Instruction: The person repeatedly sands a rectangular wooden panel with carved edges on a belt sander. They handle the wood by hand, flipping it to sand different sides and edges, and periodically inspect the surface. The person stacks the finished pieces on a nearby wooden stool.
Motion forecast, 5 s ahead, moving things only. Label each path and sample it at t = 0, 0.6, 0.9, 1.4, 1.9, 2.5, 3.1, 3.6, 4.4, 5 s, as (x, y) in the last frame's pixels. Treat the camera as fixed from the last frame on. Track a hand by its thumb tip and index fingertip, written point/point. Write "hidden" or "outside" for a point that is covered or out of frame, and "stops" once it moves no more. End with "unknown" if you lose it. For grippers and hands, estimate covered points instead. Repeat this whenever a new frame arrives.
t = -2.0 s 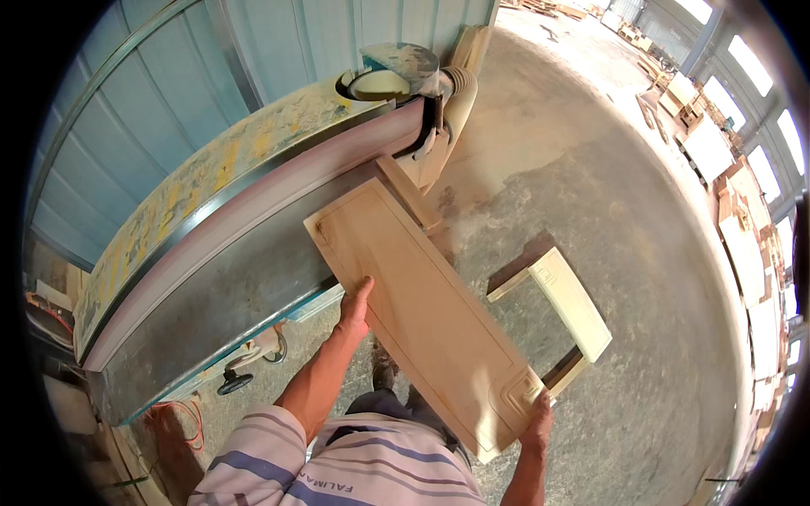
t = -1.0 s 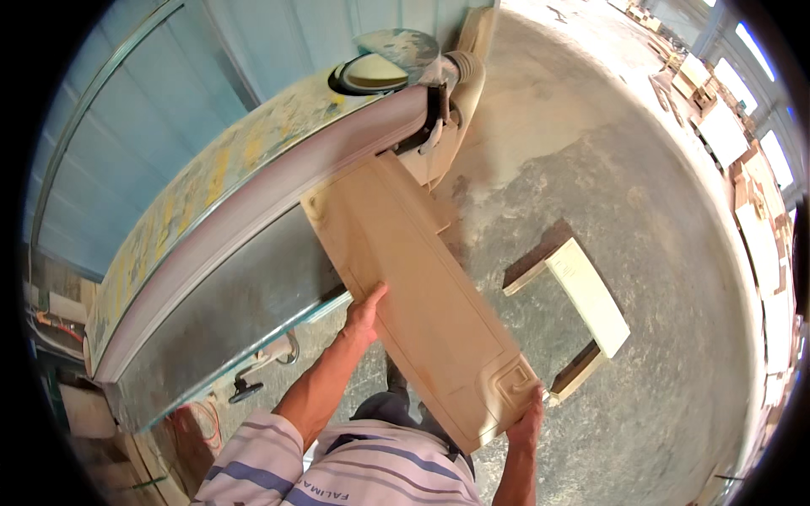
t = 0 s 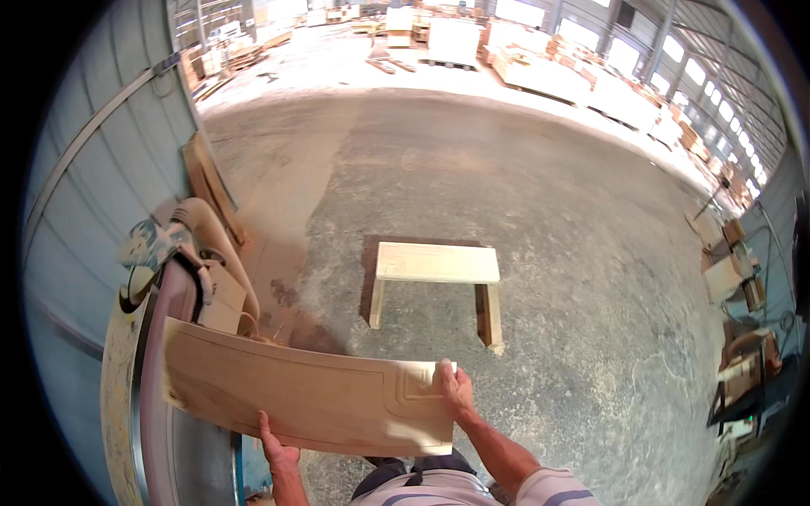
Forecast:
carved rectangular wooden panel: (304, 398) (298, 306) (405, 281) (446, 399) (447, 388) (468, 374) (339, 348) (320, 404) (298, 404) (287, 403)
left hand: (259, 414)/(273, 404) (232, 357)/(243, 332) (328, 348)/(328, 356) (408, 389)/(399, 379) (395, 377)/(386, 378) (408, 375)/(422, 374) (269, 365)/(289, 347) (274, 421)/(286, 410) (270, 416)/(275, 415) (261, 413)/(266, 412)
right hand: (445, 364)/(440, 377) (484, 365)/(482, 365) (591, 308)/(609, 279) (541, 379)/(534, 361) (495, 379)/(502, 369) (573, 396)/(571, 384) (547, 344)/(529, 341) (472, 358)/(459, 358) (440, 380)/(427, 380) (428, 382)/(418, 383)

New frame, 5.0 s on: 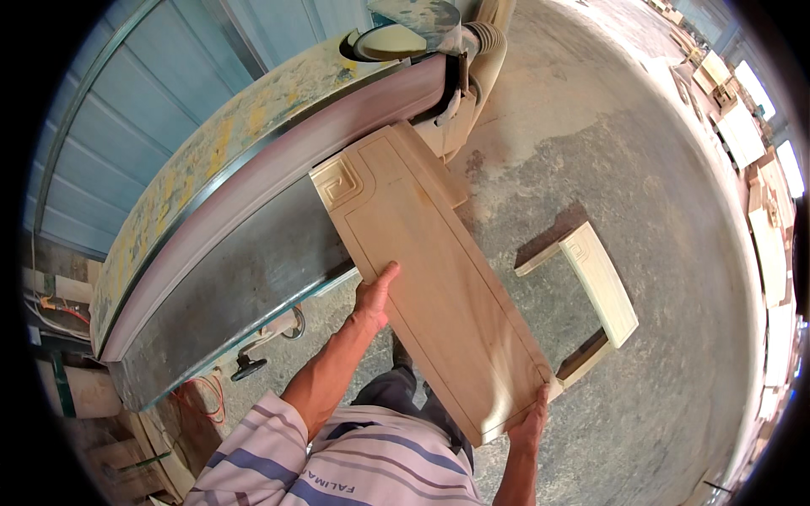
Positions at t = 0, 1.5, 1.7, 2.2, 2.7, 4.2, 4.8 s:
carved rectangular wooden panel: (429, 281) (429, 278) (431, 280) (434, 288) (429, 277) (439, 270) (577, 299)
left hand: (396, 266)/(395, 264) (390, 258)/(394, 256) (393, 256)/(393, 257) (401, 275)/(400, 271) (392, 260)/(393, 261) (406, 267)/(403, 260) (538, 328)/(535, 304)
right hand: (548, 388)/(534, 374) (541, 380)/(530, 367) (541, 380)/(530, 367) (550, 393)/(536, 380) (543, 382)/(531, 370) (571, 389)/(555, 370) (568, 387)/(563, 380)

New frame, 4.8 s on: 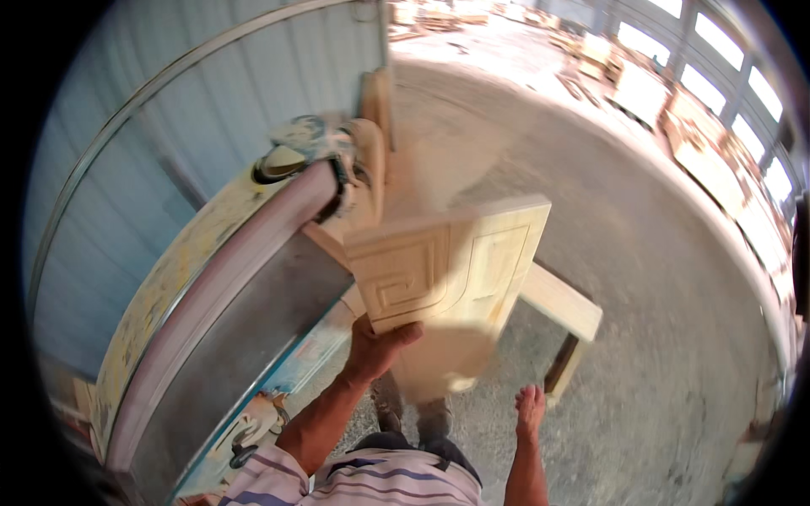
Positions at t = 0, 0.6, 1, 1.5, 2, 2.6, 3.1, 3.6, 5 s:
carved rectangular wooden panel: (443, 297) (455, 372) (464, 381) (463, 386) (461, 293) (535, 295) (593, 309) (589, 309) (607, 278)
left hand: (417, 329)/(413, 314) (403, 390)/(403, 370) (412, 394)/(413, 380) (420, 388)/(421, 376) (413, 300)/(417, 282) (490, 233)/(487, 212) (546, 166)/(542, 169) (518, 180)/(514, 180) (524, 191)/(515, 195)
right hand: (532, 389)/(529, 387) (535, 365)/(522, 364) (543, 378)/(535, 378) (487, 398)/(503, 379) (520, 448)/(513, 450) (558, 430)/(549, 416) (595, 443)/(580, 433) (627, 421)/(612, 417) (660, 320)/(650, 327)

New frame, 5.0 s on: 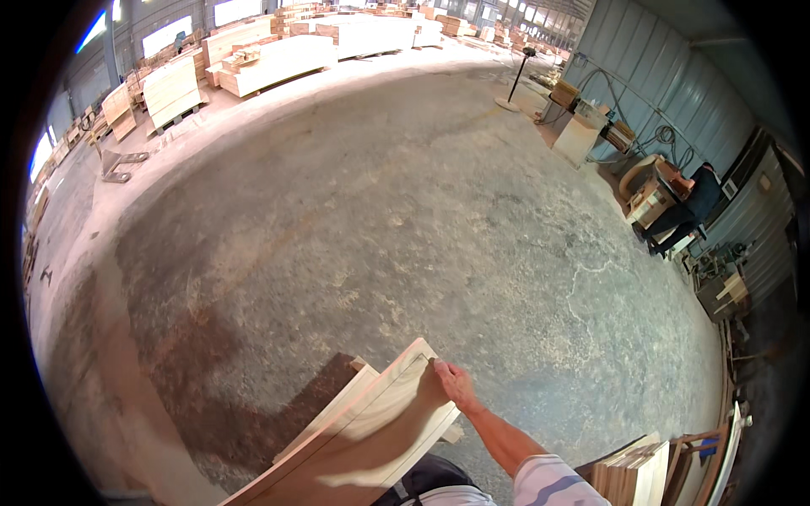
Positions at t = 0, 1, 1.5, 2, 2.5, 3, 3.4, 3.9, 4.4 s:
carved rectangular wooden panel: (354, 443) (341, 454) (341, 448) (336, 444) (338, 442) (335, 441) (333, 440) (339, 438) (343, 436)
left hand: outside outside (284, 499)/(286, 502) (289, 482)/(291, 487) (293, 479)/(292, 484) (291, 473)/(289, 480) (290, 473)/(288, 479) (292, 478)/(288, 484) (284, 484)/(282, 489)
right hand: (438, 363)/(436, 368) (419, 352)/(422, 355) (411, 356)/(414, 358) (395, 365)/(401, 364) (396, 365)/(402, 366) (390, 367)/(396, 369) (389, 367)/(396, 373) (396, 371)/(400, 372) (385, 380)/(394, 379)

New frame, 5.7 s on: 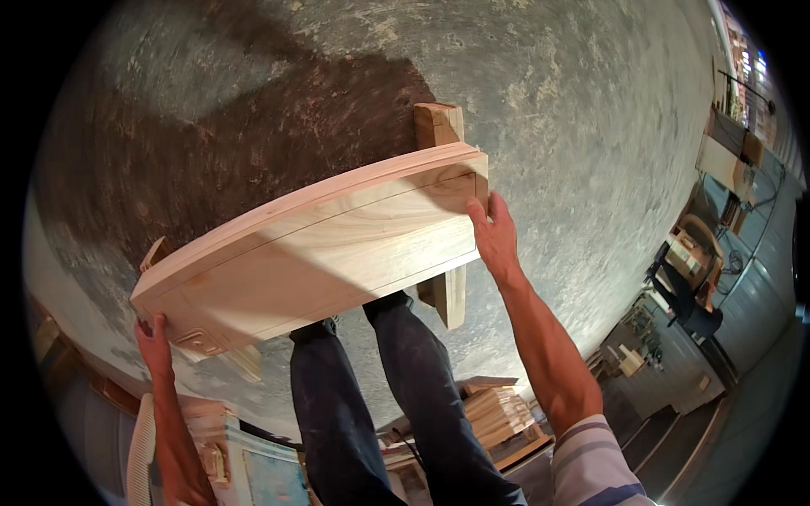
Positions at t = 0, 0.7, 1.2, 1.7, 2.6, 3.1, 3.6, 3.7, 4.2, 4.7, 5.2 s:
carved rectangular wooden panel: (314, 256) (346, 236) (316, 254) (290, 258) (276, 259) (301, 249) stops
left hand: (156, 312)/(142, 308) (354, 213)/(342, 185) (356, 214)/(343, 188) (232, 337)/(202, 343) (226, 325)/(236, 326) (276, 390)/(274, 379) (229, 428)/(231, 416) (209, 428)/(211, 416) (209, 481)/(210, 469) (303, 504)/(297, 491) outside
right hand: (478, 205)/(486, 200) (427, 264)/(408, 266) (430, 263)/(413, 266) (362, 271)/(367, 265) (219, 253)/(216, 230) (323, 311)/(342, 301) (531, 402)/(519, 377) (530, 406)/(520, 382) (520, 433)/(513, 412) (545, 395)/(537, 376) (503, 449)/(502, 427)

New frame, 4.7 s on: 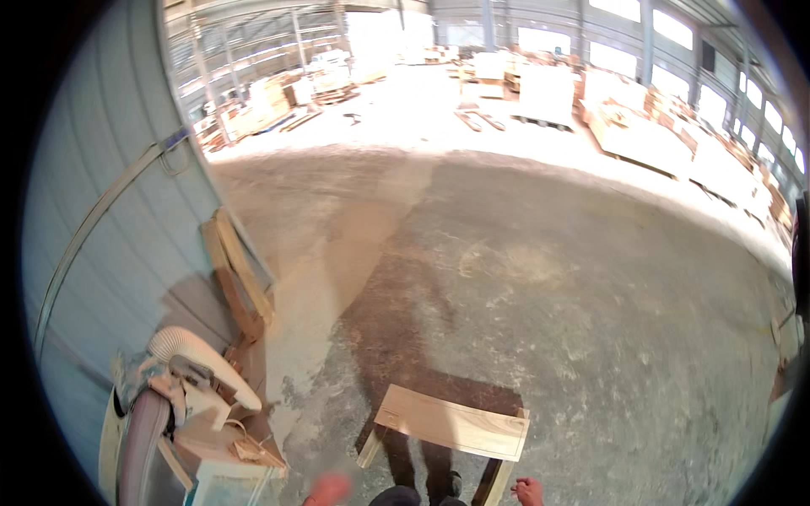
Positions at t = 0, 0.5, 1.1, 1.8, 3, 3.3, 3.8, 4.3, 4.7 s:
left hand: (344, 479)/(343, 479) outside outside outside unknown
right hand: (517, 486)/(516, 482) (487, 494)/(490, 493) (427, 485)/(434, 491) (347, 478)/(348, 480) outside unknown

